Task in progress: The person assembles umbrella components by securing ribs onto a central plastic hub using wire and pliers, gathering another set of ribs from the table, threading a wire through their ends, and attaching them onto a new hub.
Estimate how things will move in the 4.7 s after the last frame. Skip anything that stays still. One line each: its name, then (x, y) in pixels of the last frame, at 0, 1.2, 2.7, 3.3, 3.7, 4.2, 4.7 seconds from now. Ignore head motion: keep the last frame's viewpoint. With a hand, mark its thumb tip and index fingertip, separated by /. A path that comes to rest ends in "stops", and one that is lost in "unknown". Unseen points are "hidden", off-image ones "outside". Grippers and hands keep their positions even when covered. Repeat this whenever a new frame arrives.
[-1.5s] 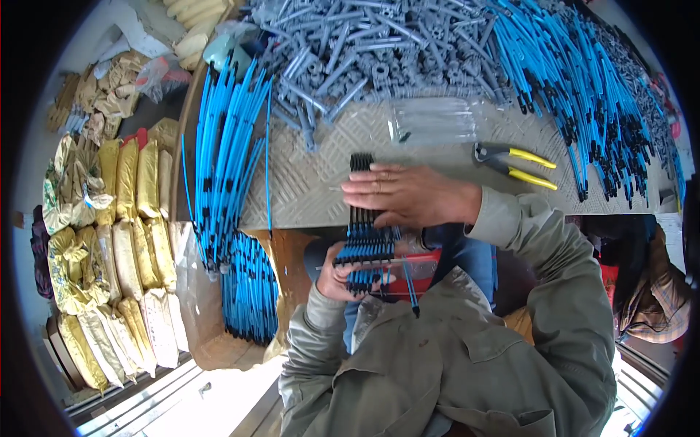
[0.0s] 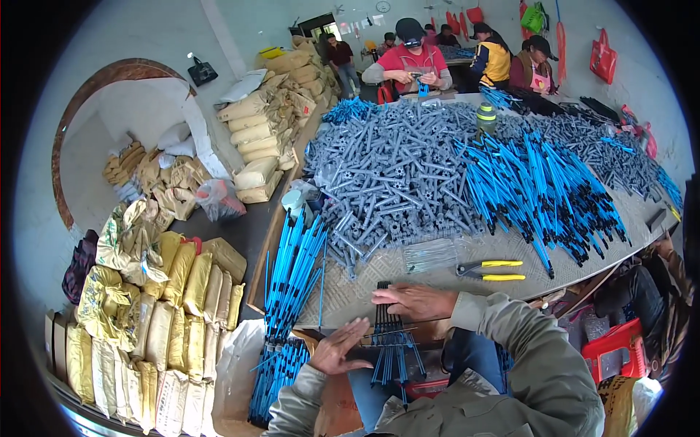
thin metal wire: hidden hidden (406, 281) (401, 280) (395, 280) stops
left hand: (369, 361)/(363, 324) (385, 357)/(400, 309) (378, 333)/(399, 307) (379, 340)/(401, 307) (379, 346)/(401, 307) (379, 349)/(401, 306) (385, 351)/(405, 307)
right hand: (391, 315)/(377, 293) (431, 245)/(434, 242) (421, 285)/(412, 281) (423, 286)/(410, 280) (415, 285)/(405, 280) (423, 287)/(422, 284) (412, 283)/(413, 280)

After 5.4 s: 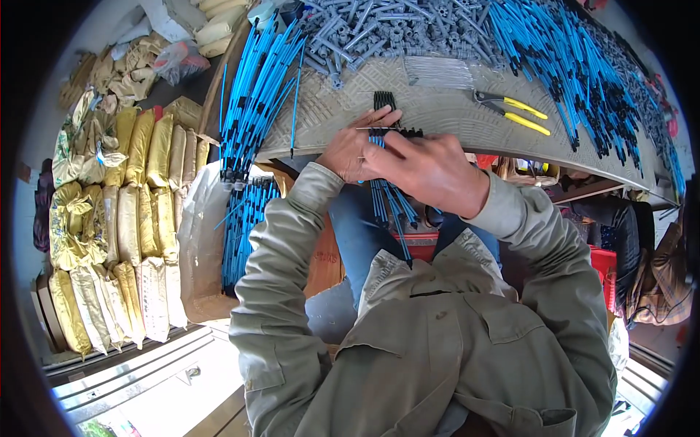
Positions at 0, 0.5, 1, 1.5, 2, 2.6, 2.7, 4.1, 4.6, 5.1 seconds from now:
bundle of blue and black umbrella ribs: (384, 188) (391, 143) (394, 145) (479, 181) (482, 178) (478, 187) (478, 188) (482, 193) (481, 200) (483, 193)
thin metal wire: (384, 93) (379, 91) (386, 94) (492, 133) (486, 143) hidden hidden hidden hidden hidden
left hand: (391, 181)/(402, 135) (407, 162)/(398, 131) (402, 158)/(396, 123) (481, 214)/(485, 200) (382, 61)/(384, 48) (370, 48)/(373, 28) (369, 46)/(371, 25) unknown
right hand: (380, 169)/(381, 150) (455, 107)/(461, 74) (378, 136)/(367, 116) (477, 166)/(463, 160) (471, 167)/(457, 164) (467, 176)/(454, 170) (467, 176)/(453, 170) (472, 182)/(457, 176) (470, 191)/(457, 181) (472, 184)/(457, 180)

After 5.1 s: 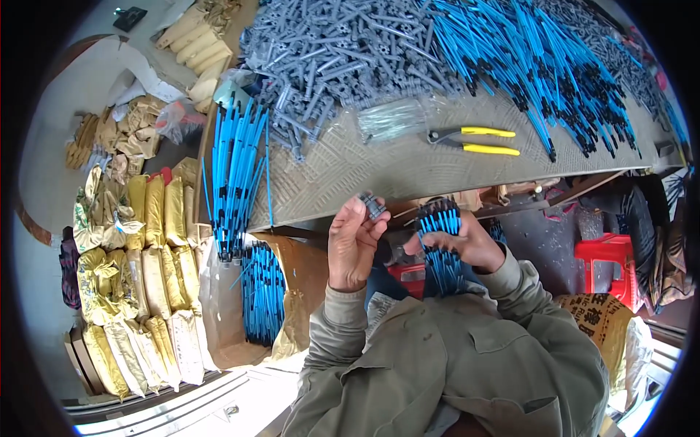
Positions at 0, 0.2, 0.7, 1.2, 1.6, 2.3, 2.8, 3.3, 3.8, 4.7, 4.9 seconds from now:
thin metal wire: hidden (432, 203) (431, 201) (433, 204) (436, 210) (437, 207) (437, 212) (431, 208) hidden hidden (423, 221)
grey plastic umbrella hub: (373, 206) (381, 206) (390, 208) (392, 211) (398, 207) (400, 208) (395, 217) (392, 217) (393, 225) (395, 238) (391, 242)
left hand: (354, 206)/(361, 193) (361, 202)/(375, 189) (368, 203)/(384, 190) (386, 222)/(382, 196) (402, 232)/(384, 197) (407, 236)/(390, 201) (406, 237)/(385, 206) (387, 228)/(387, 205) (396, 241)/(388, 213) (389, 254)/(394, 222) (385, 261)/(389, 226)
right hand: (426, 241)/(415, 237) (420, 240)/(410, 233) (418, 240)/(406, 225) (416, 243)/(406, 224) (418, 244)/(409, 219) (421, 243)/(418, 235) (420, 251)/(413, 237) (415, 250)/(412, 235) (418, 254)/(415, 231) (421, 264)/(415, 238) (418, 261)/(416, 242)

